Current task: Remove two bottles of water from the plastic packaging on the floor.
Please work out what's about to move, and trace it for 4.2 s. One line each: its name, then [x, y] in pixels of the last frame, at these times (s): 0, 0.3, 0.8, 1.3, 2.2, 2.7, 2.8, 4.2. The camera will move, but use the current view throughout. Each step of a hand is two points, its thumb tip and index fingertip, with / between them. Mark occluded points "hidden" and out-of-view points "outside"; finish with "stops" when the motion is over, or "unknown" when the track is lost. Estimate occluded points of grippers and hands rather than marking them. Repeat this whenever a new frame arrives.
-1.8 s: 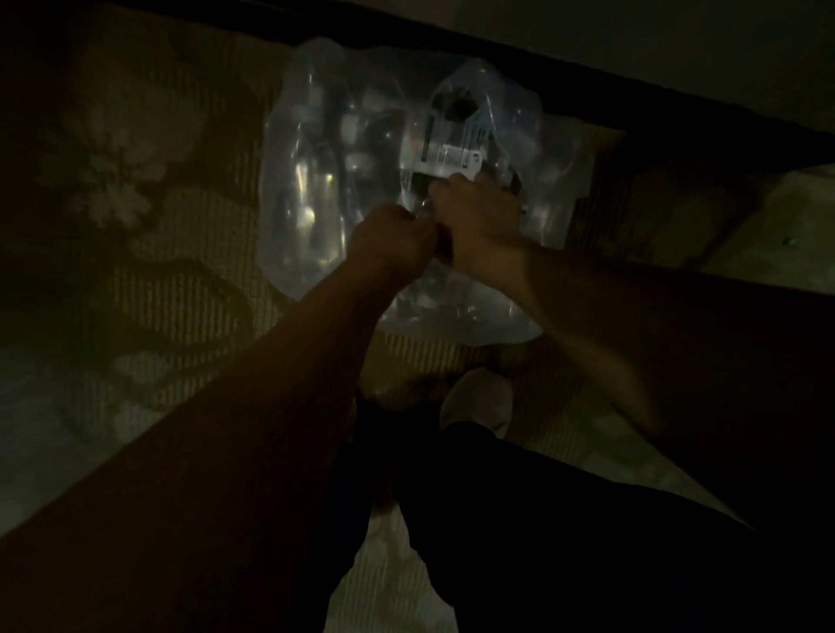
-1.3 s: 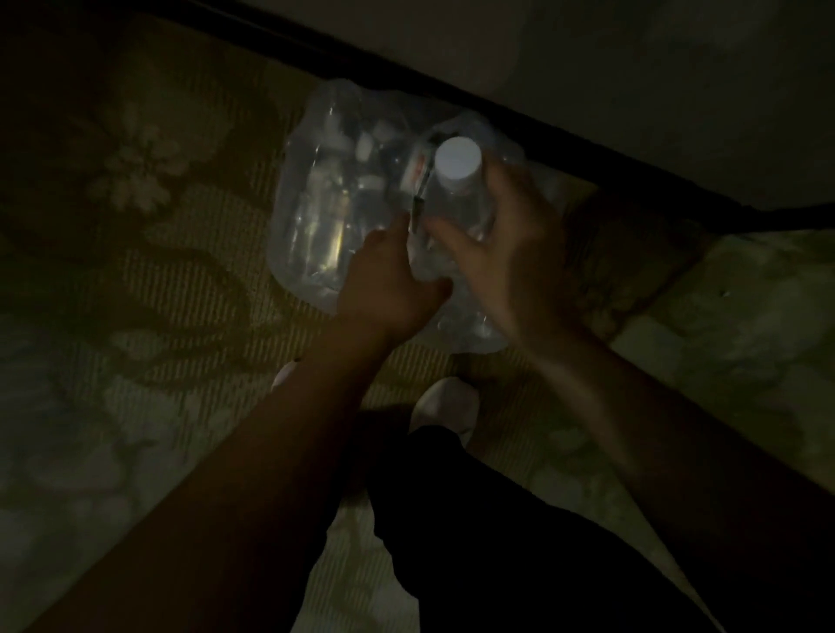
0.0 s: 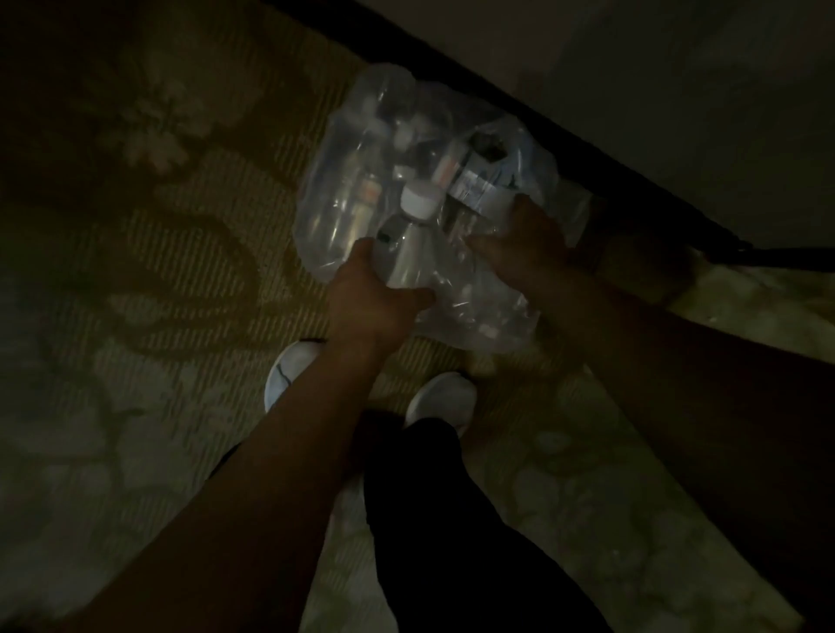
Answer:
clear water bottle with white cap: [410, 255] [375, 246] hidden hidden hidden hidden hidden hidden
left hand: [440, 289]/[389, 249] [479, 287]/[387, 231] unknown
right hand: [471, 233]/[501, 203] [481, 169]/[535, 138] unknown

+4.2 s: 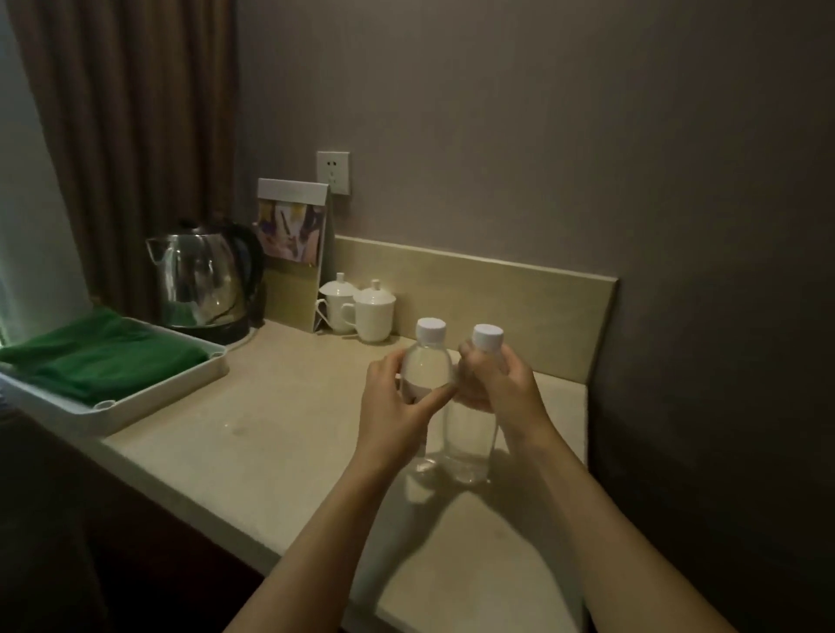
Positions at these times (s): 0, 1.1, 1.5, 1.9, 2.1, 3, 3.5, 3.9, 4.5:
clear water bottle with white cap: [427, 394] [398, 341] [397, 318] [396, 314] [399, 308] [406, 302] stops
clear water bottle with white cap: [475, 405] [438, 349] [430, 324] [427, 320] [425, 313] [433, 309] stops
left hand: [461, 383]/[424, 350] [414, 370]/[392, 303] [415, 342]/[402, 309] [406, 337]/[384, 341] [402, 340]/[391, 343] [408, 331]/[397, 335] stops
right hand: [462, 345]/[464, 350] [419, 368]/[441, 342] [413, 339]/[440, 324] [414, 351]/[435, 341] [410, 344]/[433, 338] [424, 333]/[444, 333] stops

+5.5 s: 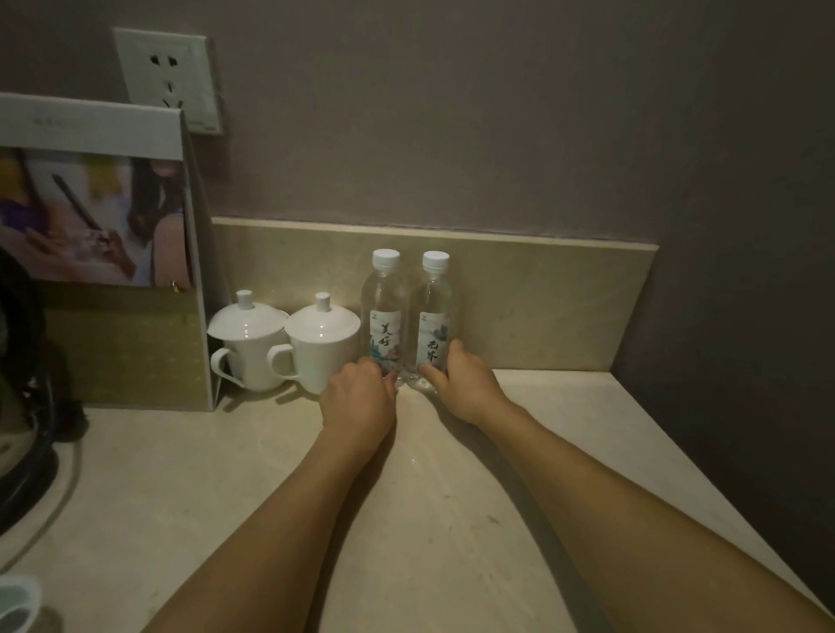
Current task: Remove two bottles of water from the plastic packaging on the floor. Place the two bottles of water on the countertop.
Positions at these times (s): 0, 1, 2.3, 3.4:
left hand: [392, 367]/[370, 371] [464, 343]/[445, 370] outside outside
right hand: [423, 363]/[445, 361] [482, 343]/[499, 323] outside outside

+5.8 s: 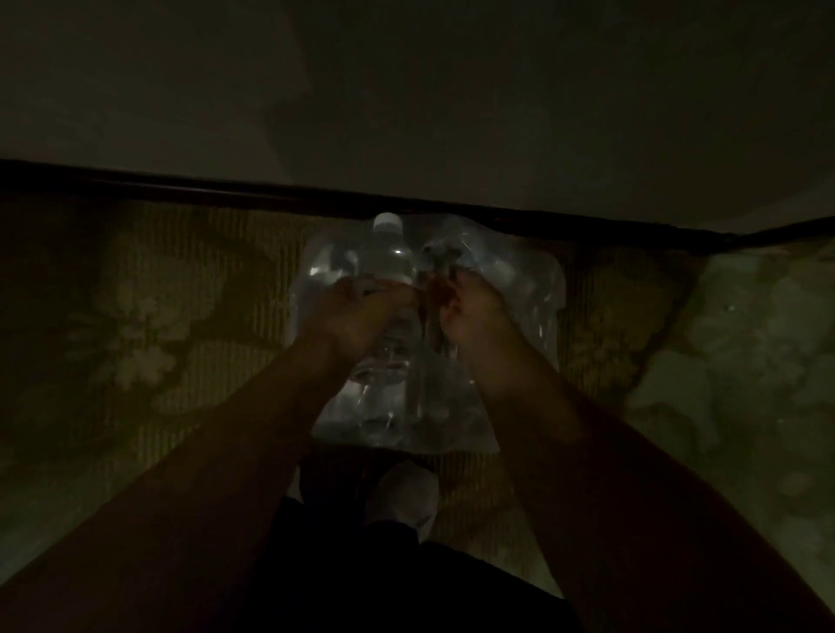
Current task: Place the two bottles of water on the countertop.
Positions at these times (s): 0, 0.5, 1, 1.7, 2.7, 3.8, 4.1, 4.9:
clear water bottle with white cap: [386, 290] [415, 268] [392, 343] hidden hidden hidden hidden hidden
left hand: [424, 288]/[419, 293] [464, 275]/[428, 275] [428, 343]/[405, 354] unknown

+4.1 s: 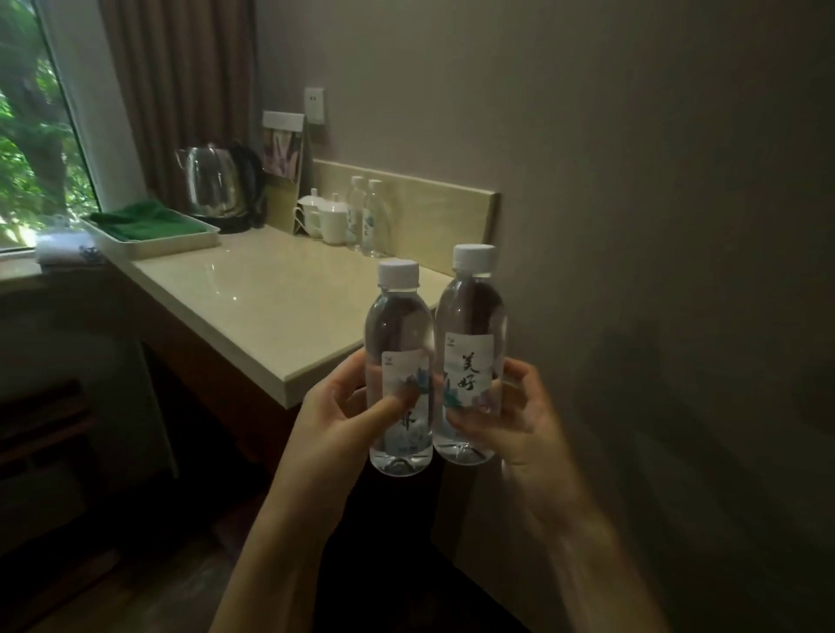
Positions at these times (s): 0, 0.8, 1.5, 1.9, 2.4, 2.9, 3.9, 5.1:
clear water bottle with white cap: [399, 368] [372, 270] [339, 246] [332, 233] [357, 226] [365, 212] [366, 207] [371, 209]
clear water bottle with white cap: [470, 356] [413, 267] [370, 249] [355, 234] [375, 226] [375, 211] [380, 210] [387, 213]
left hand: [414, 395]/[420, 354] [380, 285]/[381, 264] [352, 268]/[352, 245] [352, 266]/[353, 241] [373, 253]/[366, 238] [387, 240]/[379, 235] [388, 240]/[374, 246] [394, 242]/[381, 247]
right hand: [449, 423]/[472, 362] [395, 302]/[416, 270] [359, 282]/[384, 259] [358, 274]/[383, 257] [378, 260]/[400, 249] [388, 249]/[409, 245] [391, 246]/[414, 245] [398, 248]/[425, 248]

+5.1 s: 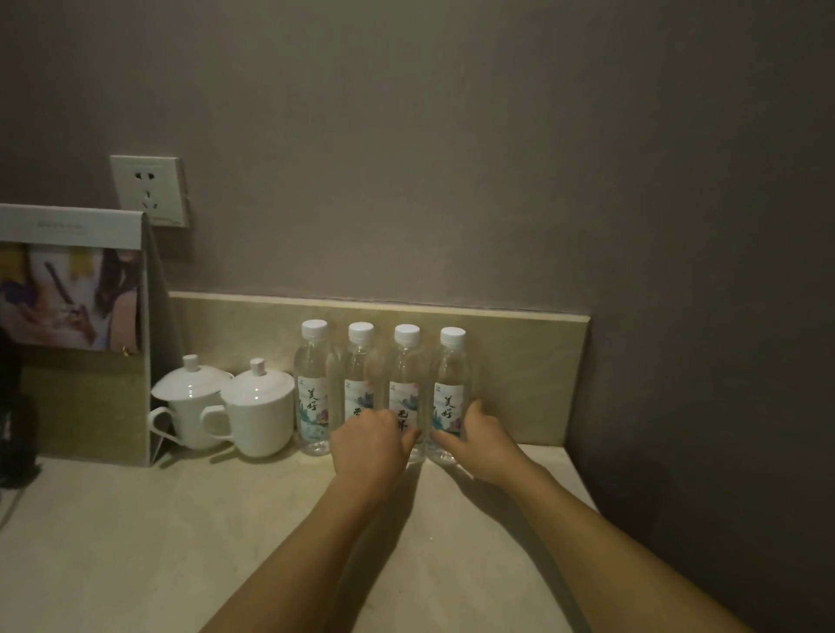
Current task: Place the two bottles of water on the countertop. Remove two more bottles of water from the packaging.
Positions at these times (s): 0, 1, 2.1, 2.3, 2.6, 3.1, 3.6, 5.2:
clear water bottle with white cap: [404, 393] [396, 394] [569, 460] hidden hidden hidden hidden hidden
clear water bottle with white cap: [449, 395] [442, 397] [608, 456] hidden hidden hidden hidden hidden
left hand: [420, 422]/[389, 436] [418, 429]/[385, 442] outside outside outside outside outside outside
right hand: [431, 431]/[462, 411] [423, 442]/[461, 421] outside outside outside outside outside unknown

